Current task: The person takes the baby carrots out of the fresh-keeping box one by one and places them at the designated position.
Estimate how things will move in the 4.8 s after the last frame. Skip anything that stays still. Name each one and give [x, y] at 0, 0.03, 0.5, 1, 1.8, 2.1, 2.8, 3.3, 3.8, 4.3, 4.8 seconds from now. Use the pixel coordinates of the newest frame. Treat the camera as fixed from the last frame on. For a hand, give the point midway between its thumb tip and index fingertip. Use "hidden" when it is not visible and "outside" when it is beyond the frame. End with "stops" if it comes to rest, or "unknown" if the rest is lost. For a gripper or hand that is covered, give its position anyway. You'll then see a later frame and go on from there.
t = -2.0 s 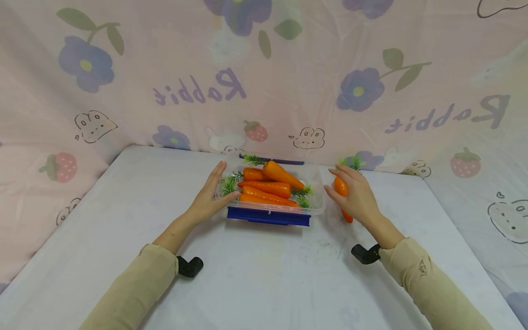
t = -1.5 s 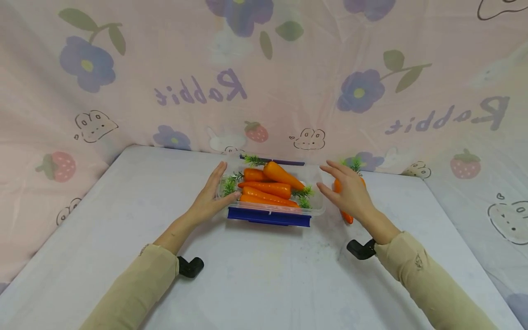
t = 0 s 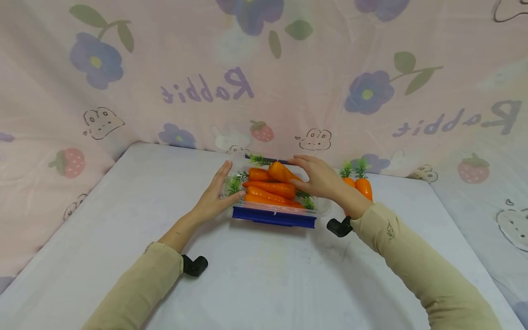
orange toy carrot with green leaves: [284, 174] [284, 174] [283, 174] [283, 174] [281, 175] [280, 177] [279, 179] [281, 179] [286, 172] [289, 170] [298, 165]
right hand: [291, 172] [291, 172] [286, 173] [282, 172] [278, 177] [275, 182] [274, 184] [276, 181] [282, 174] [285, 172] [293, 167]

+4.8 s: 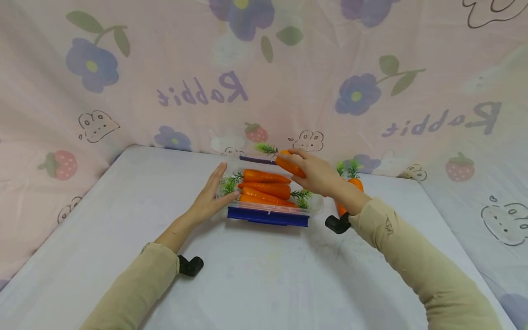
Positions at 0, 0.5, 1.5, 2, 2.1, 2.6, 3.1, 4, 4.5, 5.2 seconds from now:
orange toy carrot with green leaves: [291, 165] [304, 162] [332, 169] [342, 173] [343, 175] [351, 185] [363, 189] [379, 193] [380, 195] [380, 197]
right hand: [287, 167] [299, 163] [325, 169] [335, 173] [337, 175] [346, 181] [358, 183] [372, 187] [375, 188] [379, 190]

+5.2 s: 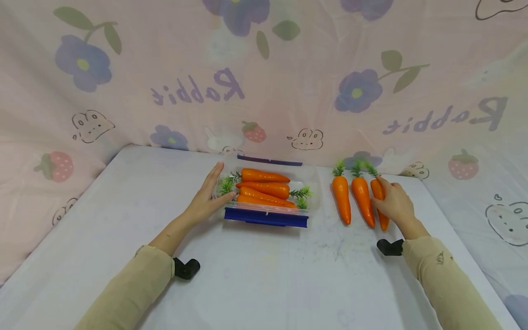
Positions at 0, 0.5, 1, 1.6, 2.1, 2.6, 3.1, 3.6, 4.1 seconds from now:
right hand: [380, 189] [379, 191] [382, 190] [384, 180] [367, 168] [354, 163] [340, 161] [325, 162] [304, 171]

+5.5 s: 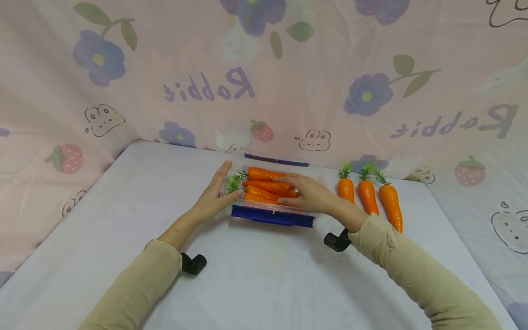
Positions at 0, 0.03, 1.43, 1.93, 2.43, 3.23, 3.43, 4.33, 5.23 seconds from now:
orange toy carrot with green leaves: [268, 195] [268, 195] [271, 196] [279, 196] [286, 187] [309, 180] [312, 179] [334, 180] [351, 184]
right hand: [277, 192] [277, 192] [275, 197] [284, 196] [290, 189] [313, 184] [318, 183] [339, 184] [357, 185]

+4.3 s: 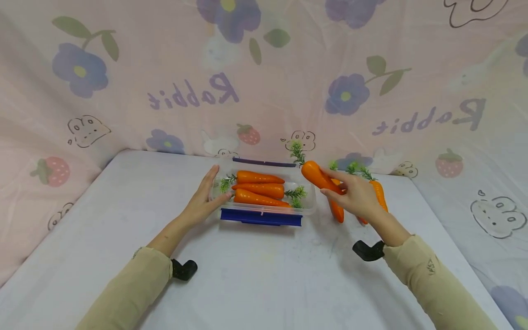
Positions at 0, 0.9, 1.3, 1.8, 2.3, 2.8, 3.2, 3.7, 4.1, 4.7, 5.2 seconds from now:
orange toy carrot with green leaves: [320, 179] [336, 181] [341, 182] [350, 186] [358, 188] [370, 188] [378, 189] [387, 191] [394, 193] [399, 197] [396, 202]
right hand: [325, 182] [342, 182] [347, 184] [355, 187] [365, 189] [375, 190] [383, 190] [392, 191] [399, 193] [404, 198] [402, 201]

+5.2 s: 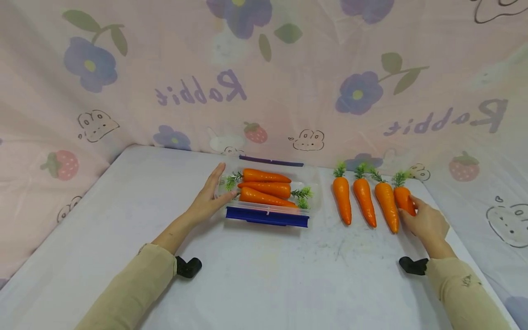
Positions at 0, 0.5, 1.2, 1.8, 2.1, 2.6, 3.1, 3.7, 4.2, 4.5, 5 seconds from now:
right hand: [413, 205] [413, 203] [417, 199] [406, 185] [400, 182] [391, 179] [382, 177] [369, 177] [356, 176] [349, 176] [334, 174]

